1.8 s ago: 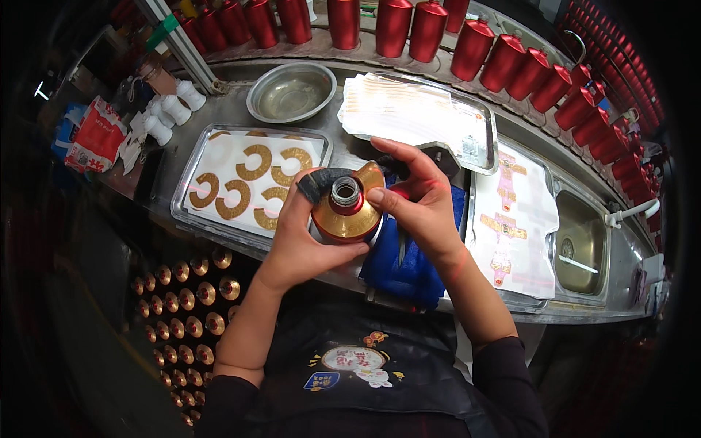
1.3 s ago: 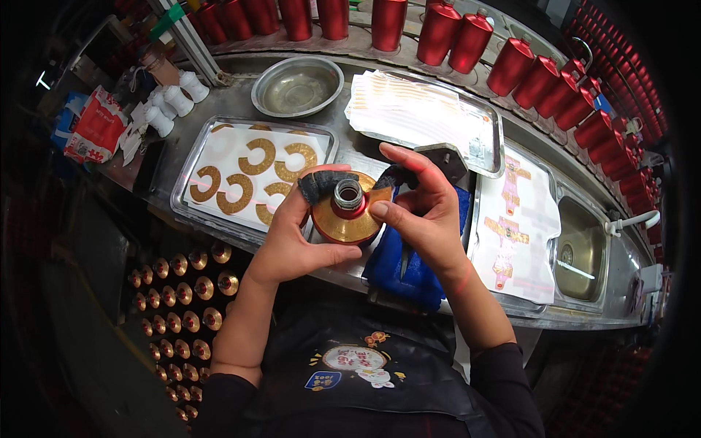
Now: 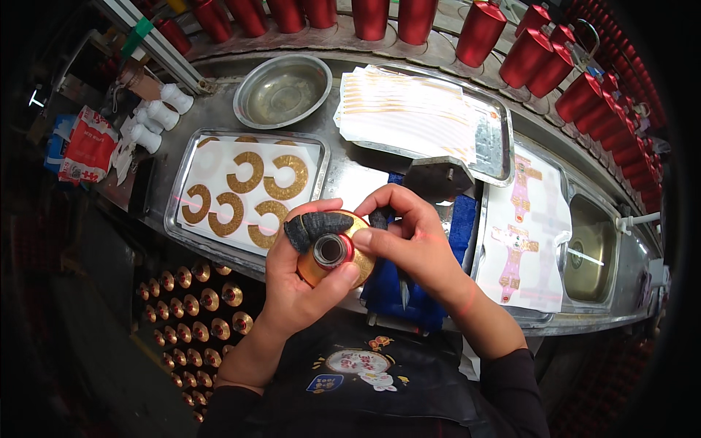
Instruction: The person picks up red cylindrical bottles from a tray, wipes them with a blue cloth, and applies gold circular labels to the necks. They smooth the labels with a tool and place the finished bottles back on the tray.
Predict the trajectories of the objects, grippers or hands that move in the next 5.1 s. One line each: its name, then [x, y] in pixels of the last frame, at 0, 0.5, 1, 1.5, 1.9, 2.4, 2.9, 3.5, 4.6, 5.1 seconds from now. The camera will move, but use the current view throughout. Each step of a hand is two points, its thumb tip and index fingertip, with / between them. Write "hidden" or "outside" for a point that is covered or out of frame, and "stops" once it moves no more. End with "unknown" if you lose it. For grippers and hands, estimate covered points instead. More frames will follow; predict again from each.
red cylindrical bottle: [334, 252] [338, 249] [337, 252] [341, 249] [341, 250] [353, 247] [360, 242] [365, 233] [361, 229] [340, 238]
gold C-shaped label: [348, 247] [353, 248] [353, 248] [353, 251] [344, 263] [345, 261] [348, 258] [355, 251] [354, 246] [341, 251]
dark flat scraper: [403, 285] [403, 278] [397, 282] [401, 256] [393, 225] [410, 205] [373, 276] [372, 282] [385, 308] [422, 274]
left hand: [351, 268]/[336, 210] [348, 269]/[336, 214] [348, 270]/[338, 218] [352, 275]/[339, 216] [349, 297]/[335, 216] [357, 296]/[337, 208] [362, 285]/[339, 212] [385, 271]/[336, 215] [363, 278]/[338, 205] [350, 295]/[337, 196]
right hand: [364, 235]/[362, 217] [413, 280]/[416, 251] [372, 246]/[383, 247] [391, 217]/[390, 228] [382, 222]/[394, 195] [397, 228]/[409, 207] [381, 318]/[372, 313] [370, 314]/[358, 311] [379, 310]/[388, 296] [383, 230]/[379, 220]

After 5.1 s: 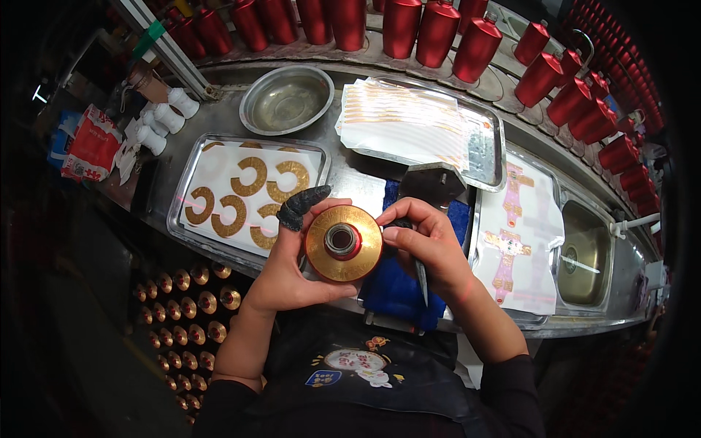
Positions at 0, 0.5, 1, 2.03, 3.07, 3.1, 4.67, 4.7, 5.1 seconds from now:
red cylindrical bottle: [343, 243] [344, 240] [342, 239] [350, 230] [346, 250] stops
gold C-shaped label: [345, 252] [346, 249] [354, 244] [362, 232] [537, 371] [535, 368] hidden hidden hidden
gold C-shaped label: [249, 176] [249, 176] [249, 176] [249, 176] hidden hidden [224, 163] [221, 162] [206, 161]
dark flat scraper: [421, 274] [425, 257] [419, 265] [398, 268] [544, 372] [542, 373] [584, 283] [581, 282] [529, 304]
left hand: [353, 293]/[343, 201] [351, 292]/[341, 197] [359, 284]/[337, 196] [380, 270]/[330, 183] [245, 233]/[241, 202] [241, 232]/[237, 202] [210, 171]/[193, 166] [206, 169]/[191, 164] [192, 163]/[182, 162]
right hand: [385, 233]/[381, 224] [380, 221]/[385, 218] [386, 217]/[396, 224] [380, 209]/[399, 208] [542, 377]/[546, 374] [540, 375]/[544, 372] [604, 253]/[603, 246] [601, 252]/[600, 245] [538, 300]/[536, 289]

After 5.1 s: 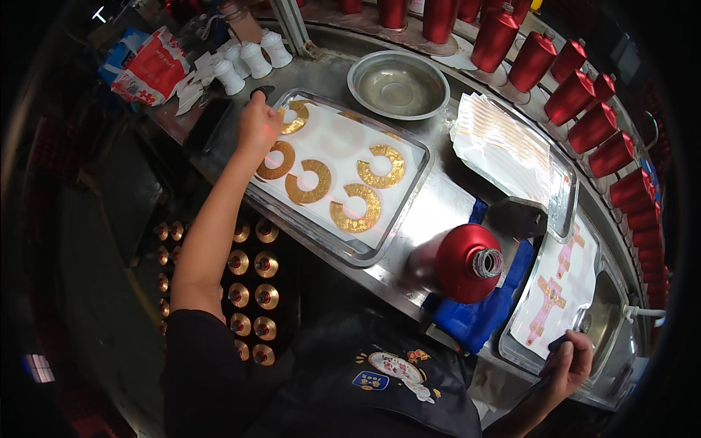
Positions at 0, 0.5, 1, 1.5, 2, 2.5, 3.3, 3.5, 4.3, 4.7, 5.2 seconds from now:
red cylindrical bottle: [460, 263] [460, 263] [460, 263] [460, 263] [413, 194] [410, 203] [461, 245] [472, 250] stops
gold C-shaped label: [292, 116] [335, 251] [469, 329] [524, 338] [551, 328] [546, 325] [529, 305] [530, 309] [499, 263] [487, 263] [479, 259]
dark flat scraper: [559, 346] [374, 335] [460, 381] [491, 404] [518, 387] [516, 382] [504, 375] [501, 378] [499, 333] [493, 324] [479, 321]
left hand: [277, 114]/[267, 109] [314, 236]/[300, 187] [414, 308]/[404, 266] [443, 301]/[422, 222] [382, 125]/[407, 133] [384, 141]/[394, 141] [449, 279]/[432, 216] [428, 313]/[424, 276] [462, 252]/[444, 222] [442, 237]/[437, 187] [454, 264]/[456, 203]
right hand: [567, 345]/[566, 335] [360, 287]/[352, 268] [464, 342]/[487, 318] [506, 359]/[532, 315] [543, 343]/[560, 307] [538, 337]/[555, 302] [518, 326]/[540, 282] [515, 332]/[539, 284] [505, 280]/[536, 218] [503, 277]/[532, 223] [487, 274]/[531, 221]

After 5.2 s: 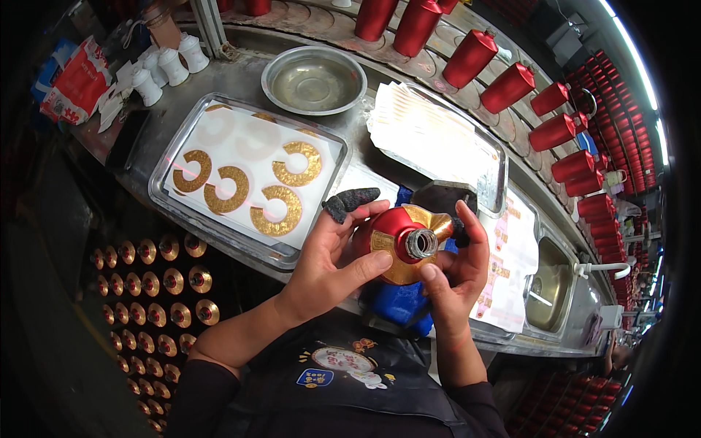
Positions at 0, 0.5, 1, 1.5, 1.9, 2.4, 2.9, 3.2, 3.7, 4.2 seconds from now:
left hand: [384, 260]/[378, 199] [378, 251]/[372, 195] [386, 261]/[372, 200] [387, 258]/[372, 196] [390, 256]/[373, 195] [381, 247]/[372, 192] [385, 252]/[373, 193] [389, 255]/[374, 195] [384, 277]/[356, 199] [381, 279]/[373, 231]
right hand: [420, 264]/[460, 206] [407, 267]/[452, 204] [423, 256]/[451, 201] [421, 254]/[449, 198] [412, 257]/[444, 199] [423, 251]/[444, 198] [420, 255]/[444, 201] [413, 260]/[444, 202] [414, 260]/[446, 202] [416, 255]/[451, 197]

